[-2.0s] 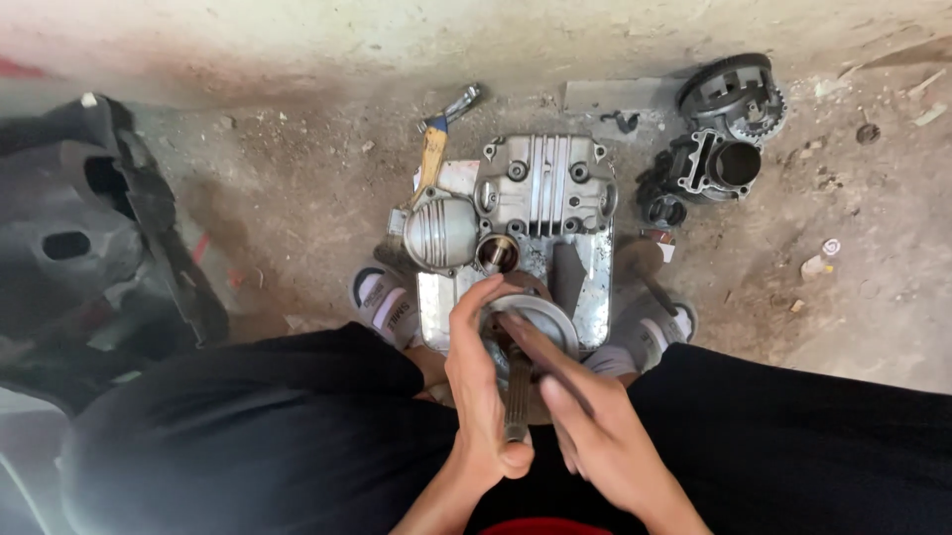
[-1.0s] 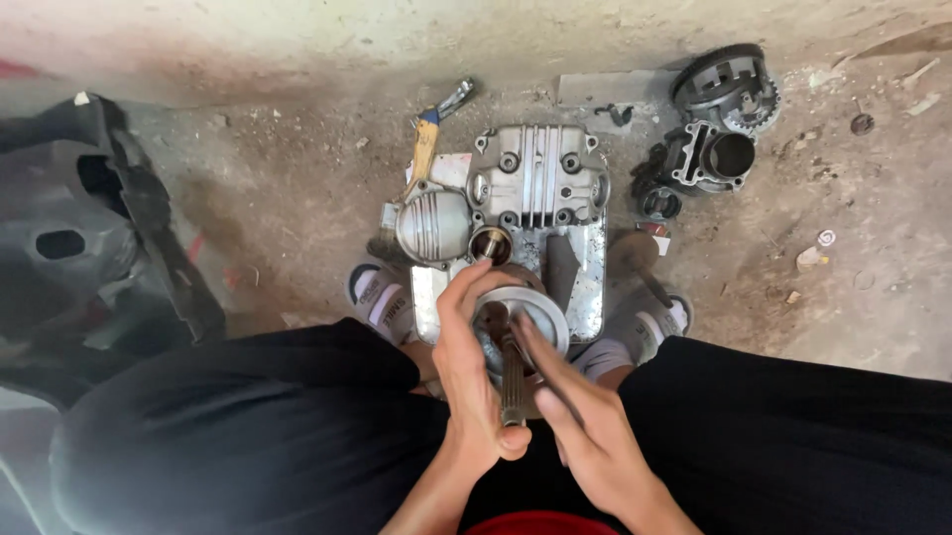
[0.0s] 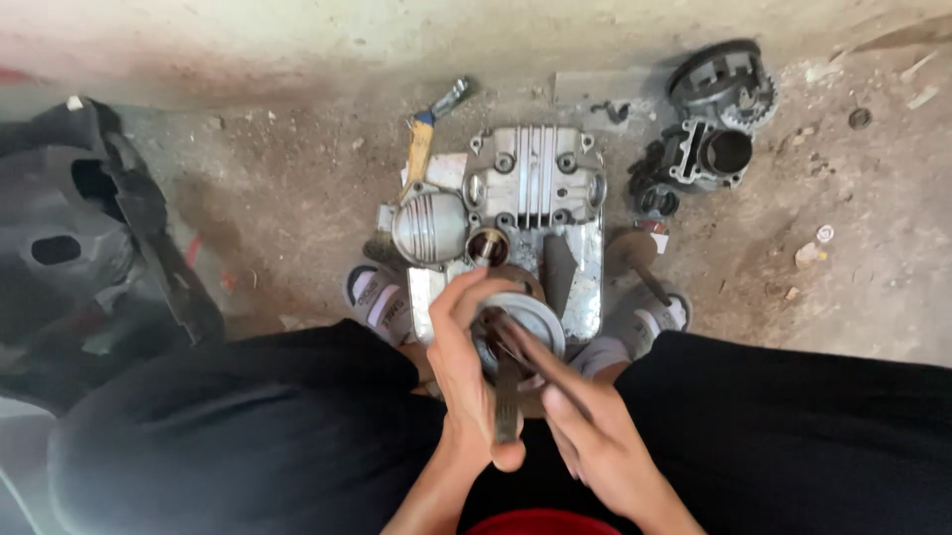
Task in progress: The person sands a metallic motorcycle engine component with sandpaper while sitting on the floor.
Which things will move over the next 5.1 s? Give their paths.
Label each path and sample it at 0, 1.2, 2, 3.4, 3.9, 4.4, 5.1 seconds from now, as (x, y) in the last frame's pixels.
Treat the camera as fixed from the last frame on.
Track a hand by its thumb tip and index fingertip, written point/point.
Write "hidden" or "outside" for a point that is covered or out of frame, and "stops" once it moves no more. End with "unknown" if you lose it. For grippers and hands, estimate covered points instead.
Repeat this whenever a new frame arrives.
folded worn sandpaper: (519, 345) (515, 363) (528, 364) (510, 368) (494, 359) (505, 379) (516, 379)
left hand: (521, 437)/(468, 269) (514, 461)/(483, 268) (500, 450)/(474, 266) (504, 388)/(478, 267) (484, 382)/(495, 290) (497, 368)/(502, 297) (500, 396)/(513, 290)
right hand: (547, 388)/(521, 333) (537, 391)/(519, 336) (542, 409)/(538, 326) (529, 405)/(516, 342) (502, 402)/(491, 334) (521, 421)/(509, 352) (532, 412)/(520, 348)

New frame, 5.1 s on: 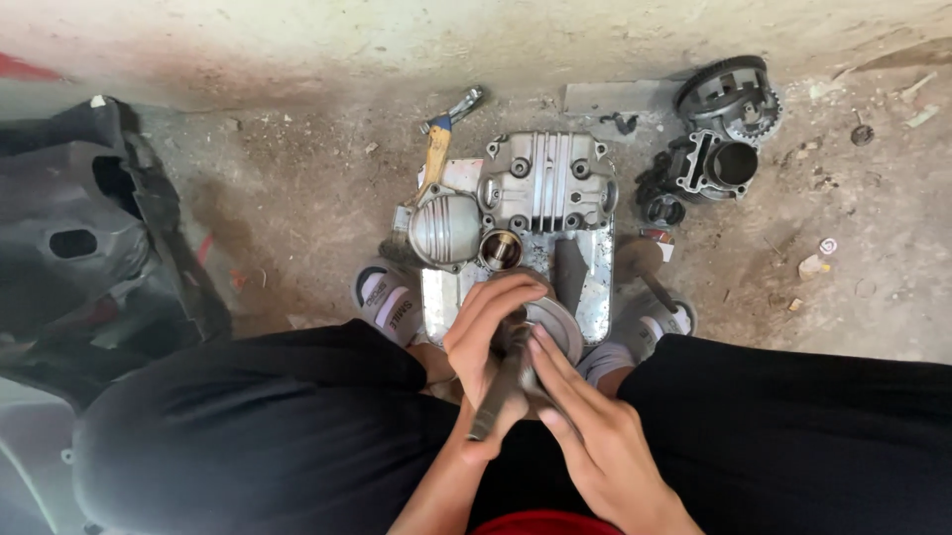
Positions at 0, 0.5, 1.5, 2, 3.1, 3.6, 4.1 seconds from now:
silver crank wheel with splined shaft: (535, 342) (538, 344) (558, 333) (555, 332) stops
folded worn sandpaper: (533, 374) (523, 355) (536, 346) (540, 365) (537, 346) (532, 344) (540, 365)
left hand: (522, 387)/(531, 287) (510, 417)/(533, 290) (580, 331)/(550, 276) (561, 329)/(551, 274) (551, 351)/(539, 266) (529, 371)/(531, 261) (524, 399)/(537, 263)
right hand: (548, 407)/(537, 344) (536, 398)/(530, 329) (550, 393)/(547, 324) (559, 407)/(556, 346) (555, 389)/(546, 325) (544, 394)/(540, 329) (561, 403)/(553, 337)

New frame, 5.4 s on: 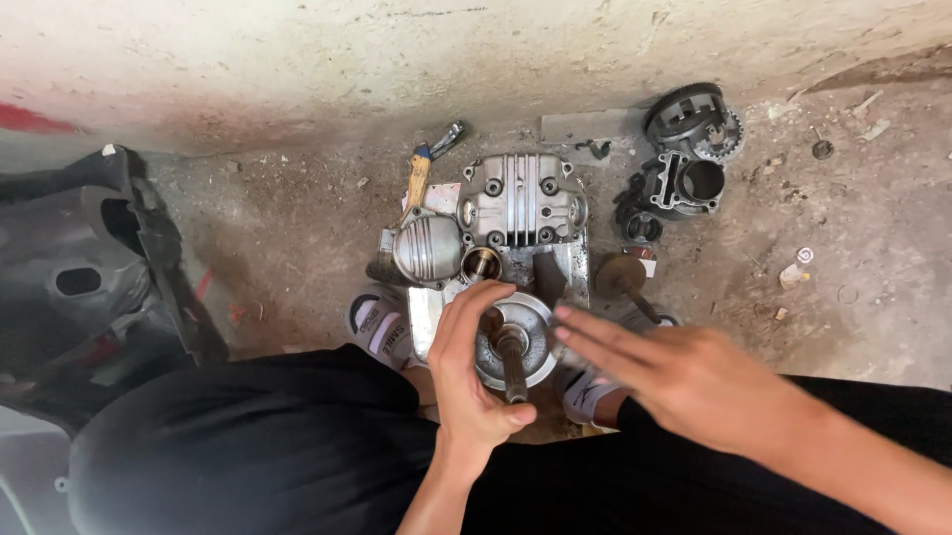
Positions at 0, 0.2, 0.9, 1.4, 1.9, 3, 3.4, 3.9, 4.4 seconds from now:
silver crank wheel with splined shaft: (513, 340) (512, 342) (514, 346) (506, 342) (500, 353) (500, 365) (509, 366) (509, 366) (499, 364)
folded worn sandpaper: (570, 339) (561, 382) (556, 329) (550, 333) (543, 344) (530, 342) (558, 359) (566, 365) (543, 372)
left hand: (538, 406)/(505, 289) (515, 409)/(503, 290) (515, 411)/(495, 284) (521, 373)/(488, 280) (514, 368)/(488, 304) (519, 385)/(481, 305) (516, 429)/(522, 308) (510, 434)/(506, 295) (491, 414)/(511, 319)
right hand: (636, 389)/(563, 327) (624, 406)/(557, 369) (626, 372)/(539, 324) (597, 373)/(538, 328) (607, 395)/(529, 335) (578, 388)/(518, 359) (594, 402)/(536, 362) (633, 394)/(552, 367) (639, 390)/(540, 369)

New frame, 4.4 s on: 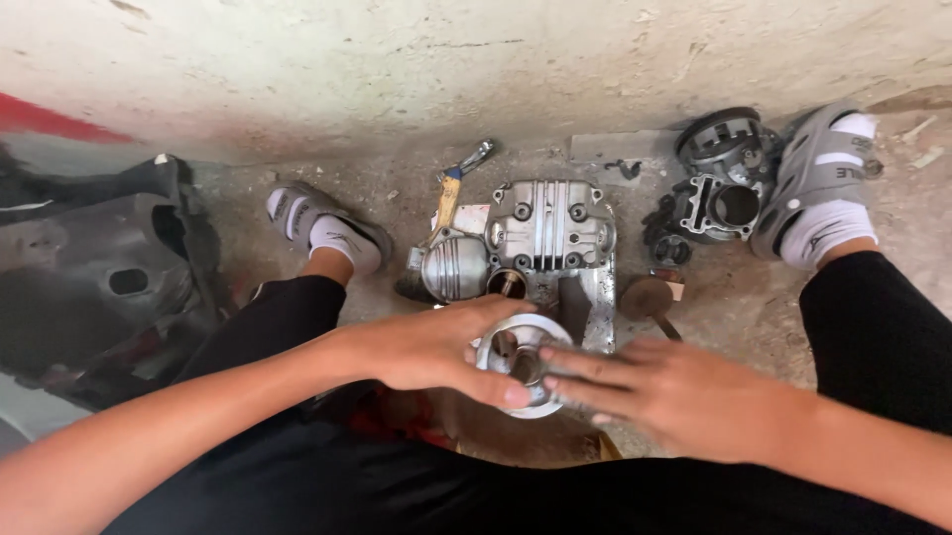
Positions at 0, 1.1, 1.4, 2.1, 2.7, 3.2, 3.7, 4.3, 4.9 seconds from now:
silver crank wheel with splined shaft: (525, 364) (483, 262) (480, 278) (477, 275) (468, 253) (446, 240) (447, 242) (467, 261) (537, 319)
folded worn sandpaper: (565, 377) (549, 351) hidden hidden hidden hidden hidden hidden hidden
rusty brown metal disc: hidden (530, 341) (568, 338) (559, 307) (558, 339) hidden hidden (563, 315) hidden
small round piston: (506, 284) (506, 284) (506, 284) (506, 284) (506, 284) (500, 309) (495, 331) (507, 331) hidden
dark sandpaper sheet: (571, 302) (571, 302) (600, 291) (618, 281) stops
left hand: (517, 406)/(538, 324) (409, 246)/(466, 210) (424, 265)/(469, 217) (429, 267)/(467, 219) (397, 242)/(446, 190) (357, 222)/(424, 178) (366, 219)/(428, 184) (405, 246)/(445, 196) (504, 332)/(532, 257)
right hand: (659, 400)/(562, 375) (558, 385)/(541, 354) (590, 379)/(583, 359) (585, 337)/(584, 324) (538, 334)/(568, 317) (519, 315)/(517, 314) (520, 334)/(517, 324) (613, 359)/(582, 302) (593, 345)/(588, 313)

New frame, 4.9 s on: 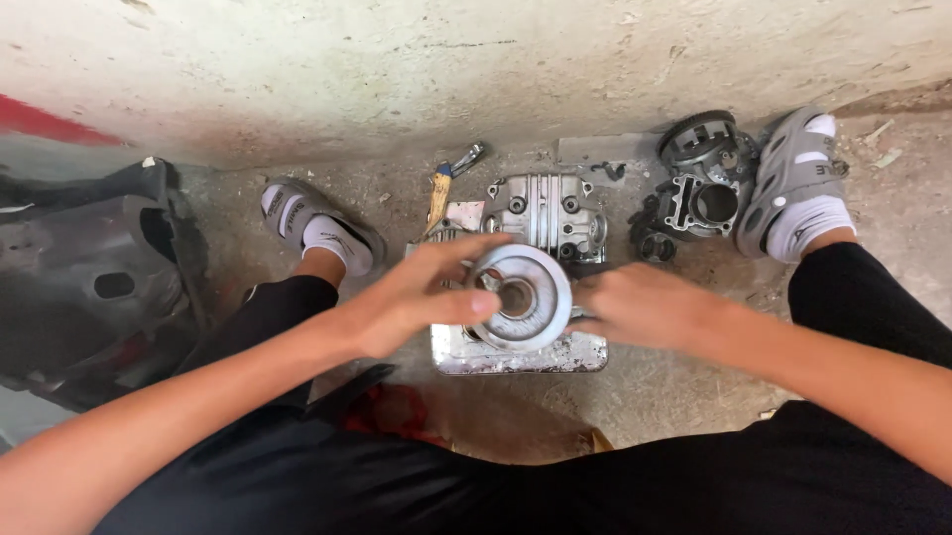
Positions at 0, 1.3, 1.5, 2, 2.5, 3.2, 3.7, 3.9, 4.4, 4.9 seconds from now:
silver crank wheel with splined shaft: (518, 297) (541, 298) (543, 299) (545, 303) (552, 296) (543, 302) stops
folded worn sandpaper: hidden (590, 280) (579, 335) (587, 308) (569, 346) (592, 309) (570, 323) (577, 297) (580, 317) (619, 218)
left hand: (486, 305)/(512, 242) (522, 333)/(532, 251) (528, 342)/(533, 251) (530, 333)/(535, 253) (531, 343)/(541, 248) (528, 336)/(528, 250) (528, 346)/(533, 249) (529, 345)/(532, 251) (534, 377)/(532, 252) (522, 326)/(526, 258)
right hand: (575, 332)/(570, 303) (658, 333)/(590, 289) (652, 354)/(583, 333) (633, 353)/(591, 321) (635, 374)/(592, 345) (632, 334)/(593, 312) (635, 362)/(575, 326) (637, 329)/(586, 322) (630, 327)/(576, 307) (671, 259)/(618, 224)

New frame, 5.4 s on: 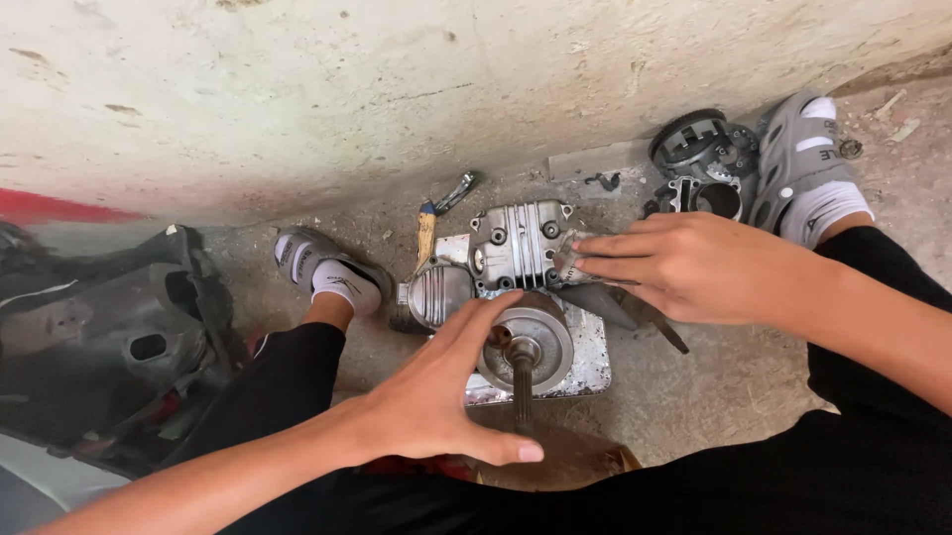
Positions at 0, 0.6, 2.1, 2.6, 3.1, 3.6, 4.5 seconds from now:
silver crank wheel with splined shaft: (524, 351) (519, 350) (550, 366) (567, 362) (577, 335) (562, 343) (536, 347)
folded worn sandpaper: (579, 257) (557, 363) (647, 381) (668, 361) (669, 373) (662, 349) (613, 321)
left hand: (529, 458)/(515, 290) (513, 416)/(503, 279) outside/(488, 416) (465, 494)/(527, 294) (500, 518)/(523, 288) (500, 517)/(504, 292) (512, 359)/(526, 317)
right hand: (635, 297)/(573, 261) (634, 410)/(559, 372) (604, 400)/(594, 354) (627, 381)/(621, 346) (633, 371)/(625, 331) (620, 366)/(611, 330) (580, 344)/(569, 342)

